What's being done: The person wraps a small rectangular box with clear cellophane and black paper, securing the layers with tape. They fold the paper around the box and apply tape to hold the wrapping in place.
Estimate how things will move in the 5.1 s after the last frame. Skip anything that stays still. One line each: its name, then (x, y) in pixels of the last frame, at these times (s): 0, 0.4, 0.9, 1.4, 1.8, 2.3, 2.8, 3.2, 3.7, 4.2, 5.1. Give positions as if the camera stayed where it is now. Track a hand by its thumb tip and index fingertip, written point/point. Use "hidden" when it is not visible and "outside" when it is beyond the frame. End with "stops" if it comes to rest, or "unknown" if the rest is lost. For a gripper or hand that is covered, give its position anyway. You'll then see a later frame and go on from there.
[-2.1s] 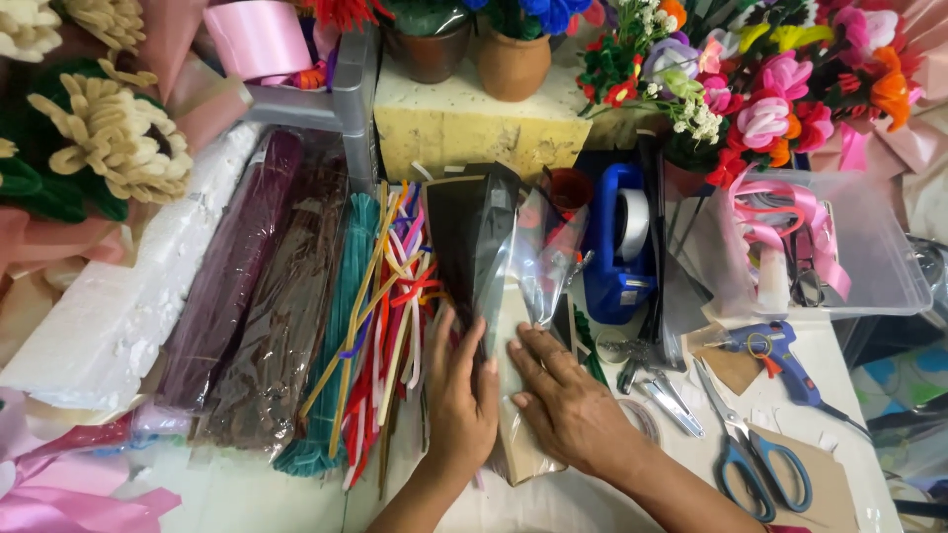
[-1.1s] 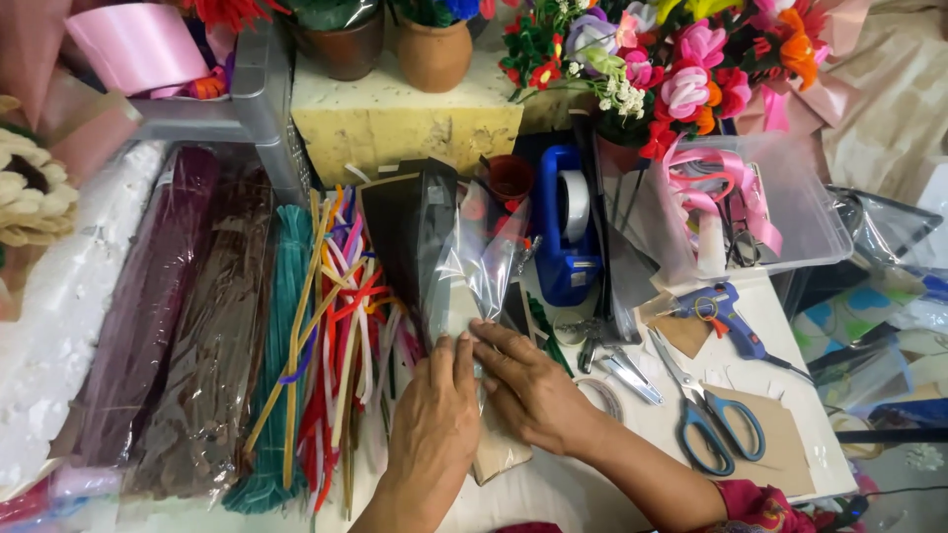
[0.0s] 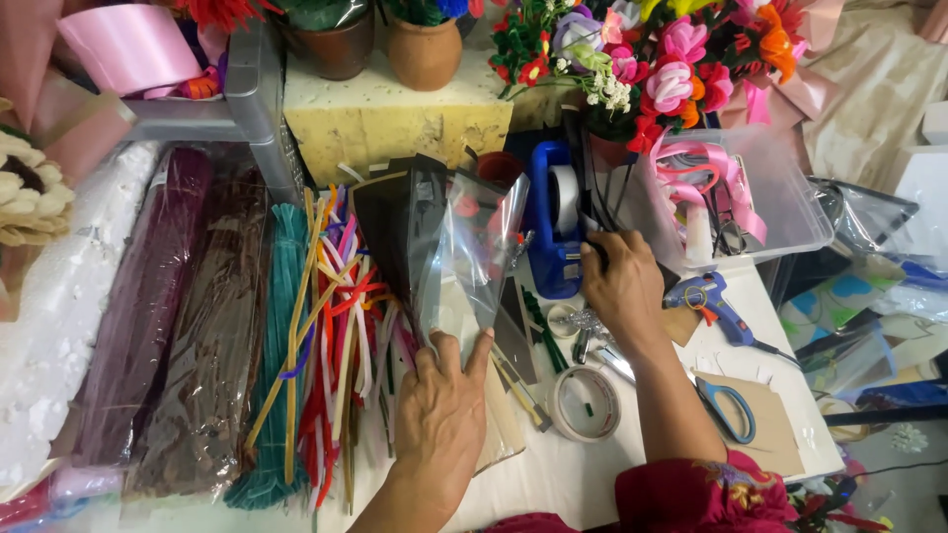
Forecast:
right hand: (588, 246)/(592, 235) (595, 239)/(591, 239) (608, 244)/(625, 212) (618, 195)/(624, 189) (607, 196)/(623, 166) (609, 223)/(605, 229) (569, 235)/(574, 249) (573, 228)/(580, 246) (585, 240)/(589, 261) (574, 272)/(581, 295) (575, 273)/(582, 293)

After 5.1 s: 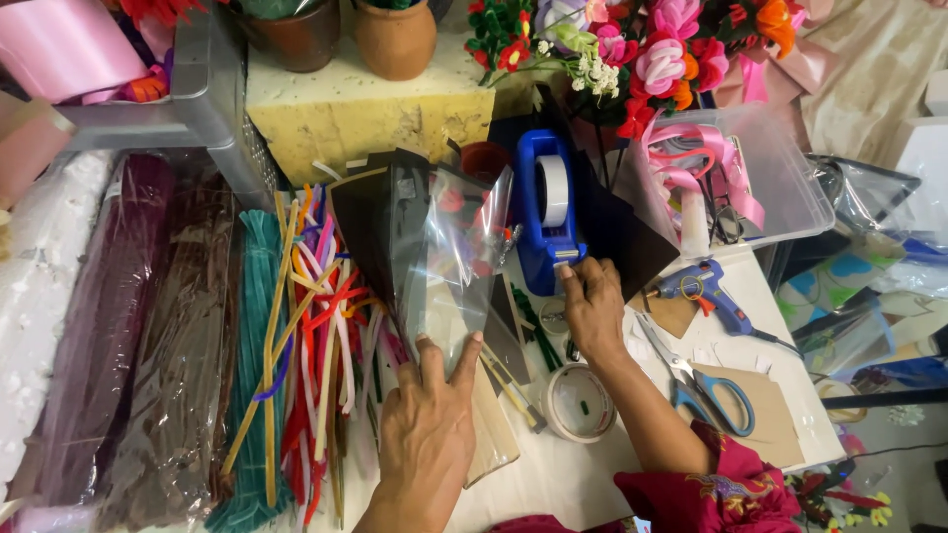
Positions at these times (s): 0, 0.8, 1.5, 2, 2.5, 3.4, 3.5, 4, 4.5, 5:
box wrapped in black paper and clear cellophane: (432, 309) (428, 311) (420, 312) (417, 315) stops
piece of clear tape: (564, 264) (541, 307) (461, 278) (472, 262) (466, 312) (455, 322) (448, 321) stops
left hand: (442, 399)/(471, 333) (437, 402)/(464, 337) (417, 404)/(452, 341) (408, 413)/(441, 347) (413, 412)/(443, 348) stops
right hand: (566, 267)/(573, 287) (552, 311)/(547, 320) (465, 274)/(464, 288) (478, 264)/(476, 273) (461, 323)/(494, 332) (453, 332)/(489, 333) (450, 331)/(479, 336) (443, 328)/(476, 331) (439, 332)/(458, 338) (437, 332)/(468, 346)

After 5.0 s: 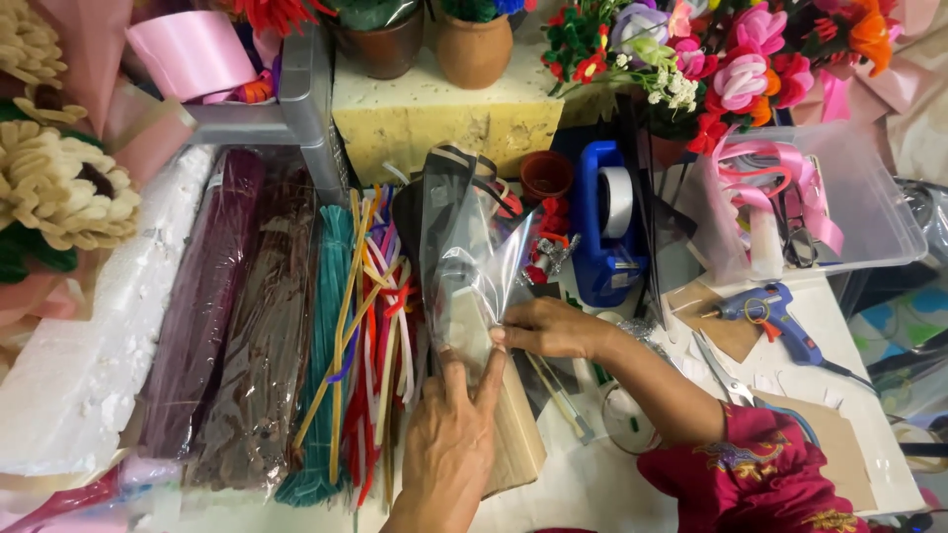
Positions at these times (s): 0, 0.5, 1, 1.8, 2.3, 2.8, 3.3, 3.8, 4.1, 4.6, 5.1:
box wrapped in black paper and clear cellophane: (468, 315) (467, 317) (473, 316) (478, 315) (483, 311) stops
piece of clear tape: hidden hidden hidden hidden hidden hidden (622, 280) (619, 283) (618, 283) (625, 318) (560, 379)
left hand: (467, 409)/(496, 347) (467, 409)/(498, 345) (479, 400)/(498, 349) (470, 406)/(508, 341) (496, 393)/(502, 345) (499, 389)/(506, 343) (500, 388)/(507, 342) (501, 387)/(508, 343) (501, 386)/(508, 342) (499, 378)/(501, 345) (510, 405)/(518, 361)
right hand: (492, 335)/(520, 351) (502, 338)/(523, 344) (510, 366)/(498, 326) (636, 252)/(630, 246) (622, 241)/(622, 257) (632, 241)/(631, 260) (631, 283)/(631, 309) (618, 287)/(621, 309) (618, 286)/(620, 304) (628, 320)/(633, 339) (562, 390)/(596, 404)

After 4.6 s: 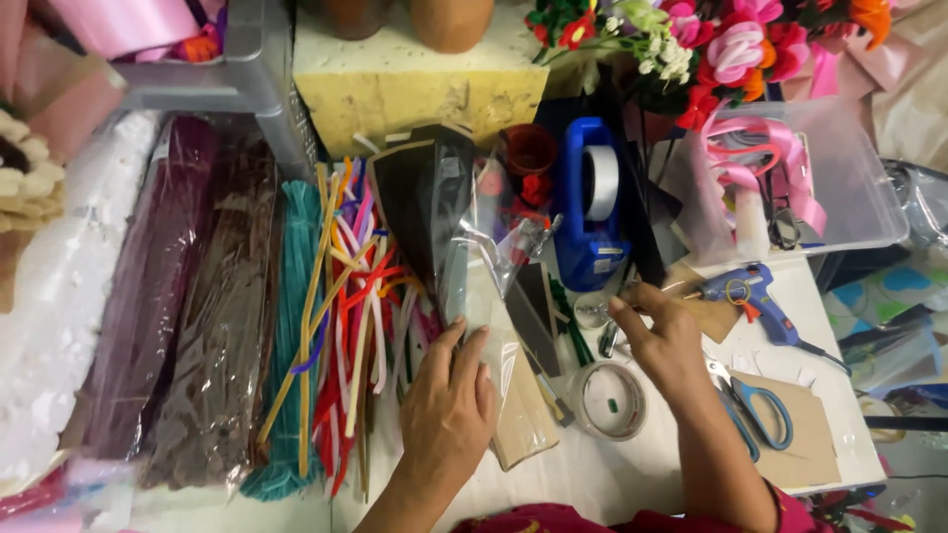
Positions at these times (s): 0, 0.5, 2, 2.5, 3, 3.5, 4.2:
piece of clear tape: (610, 301) (544, 364) (509, 379) (513, 380) (517, 395) hidden hidden
left hand: (481, 365)/(483, 330) (491, 392)/(499, 347) (499, 376)/(493, 349) (497, 377)/(492, 350) (503, 388)/(498, 346) (499, 389)/(497, 345) (500, 398)/(473, 344)
right hand: (613, 302)/(617, 322) (545, 376)/(579, 390) (510, 380)/(544, 392) (513, 385)/(550, 386) (519, 399)/(595, 417) (533, 451)/(519, 378) (521, 382)/(520, 320)

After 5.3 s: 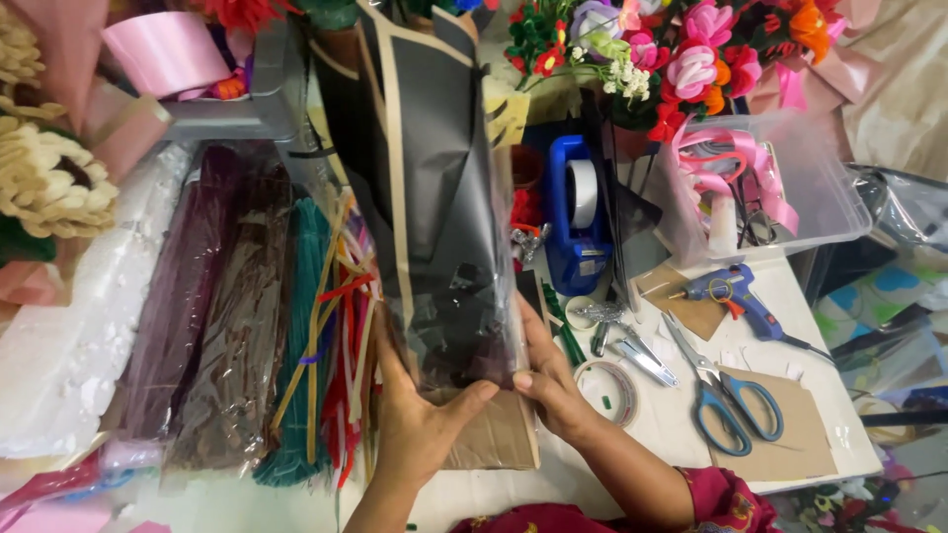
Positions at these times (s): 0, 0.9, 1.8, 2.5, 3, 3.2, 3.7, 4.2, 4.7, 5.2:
box wrapped in black paper and clear cellophane: (441, 252) (429, 254) (438, 261) (448, 259) (446, 262) (447, 260) (449, 257) (452, 275) (460, 286) (478, 305)
piece of clear tape: hidden hidden hidden (593, 264) (587, 272) (585, 273) (586, 272) (588, 276) (577, 341) (529, 364)
left hand: (495, 384)/(377, 301) (476, 374)/(378, 301) (476, 377)/(398, 311) (485, 373)/(408, 304) (483, 375)/(407, 309) (483, 374)/(406, 308) (486, 373)/(414, 300) (464, 392)/(439, 326) (456, 396)/(439, 332) (466, 416)/(441, 337)
right hand: (518, 375)/(501, 285) (623, 259)/(624, 239) (588, 228)/(592, 246) (602, 269)/(606, 290) (587, 277)/(599, 299) (586, 277)/(592, 295) (588, 276)/(592, 289) (590, 281)/(594, 287) (578, 351)/(567, 348) (537, 380)/(538, 393)

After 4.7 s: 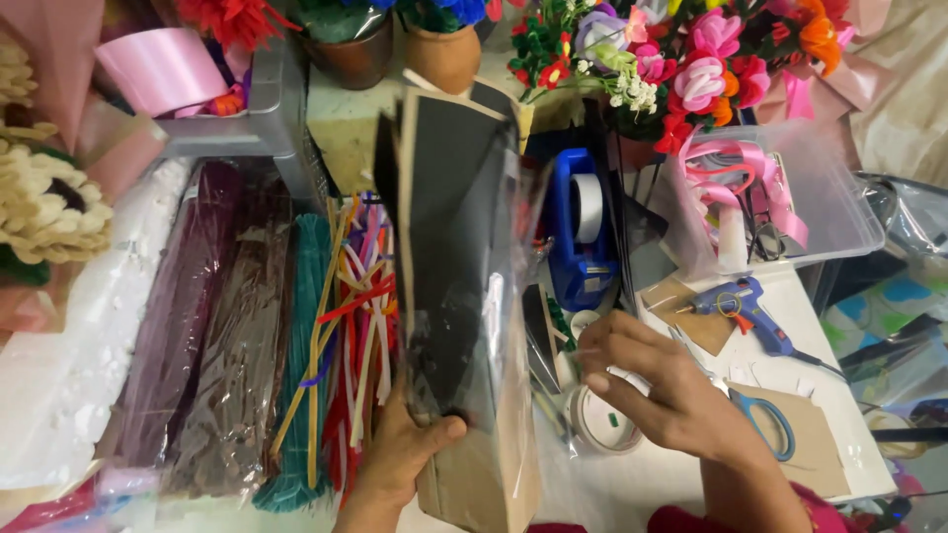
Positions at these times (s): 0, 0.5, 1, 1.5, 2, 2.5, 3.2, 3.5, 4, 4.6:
box wrapped in black paper and clear cellophane: (465, 303) (484, 324) (489, 324) (489, 329) (489, 328) (492, 330) (414, 282) (419, 290) (434, 296) (443, 294)
piece of clear tape: (588, 367) (539, 395) (538, 387) (527, 375) (517, 359) (507, 354) (445, 344) (447, 349) (459, 348) (469, 342)
left hand: (462, 420)/(443, 349) (473, 443)/(445, 356) (478, 446)/(441, 351) (485, 446)/(452, 351) (489, 443)/(437, 342) (496, 447)/(438, 340) (455, 416)/(381, 340) (456, 413)/(385, 338) (467, 411)/(386, 337) (473, 406)/(399, 335)
right hand: (589, 378)/(577, 374) (548, 413)/(548, 426) (551, 400)/(547, 413) (549, 381)/(530, 387) (527, 395)/(516, 369) (512, 384)/(502, 342) (563, 330)/(559, 342) (627, 289)/(628, 270) (597, 245)/(596, 255) (605, 268)/(606, 289)

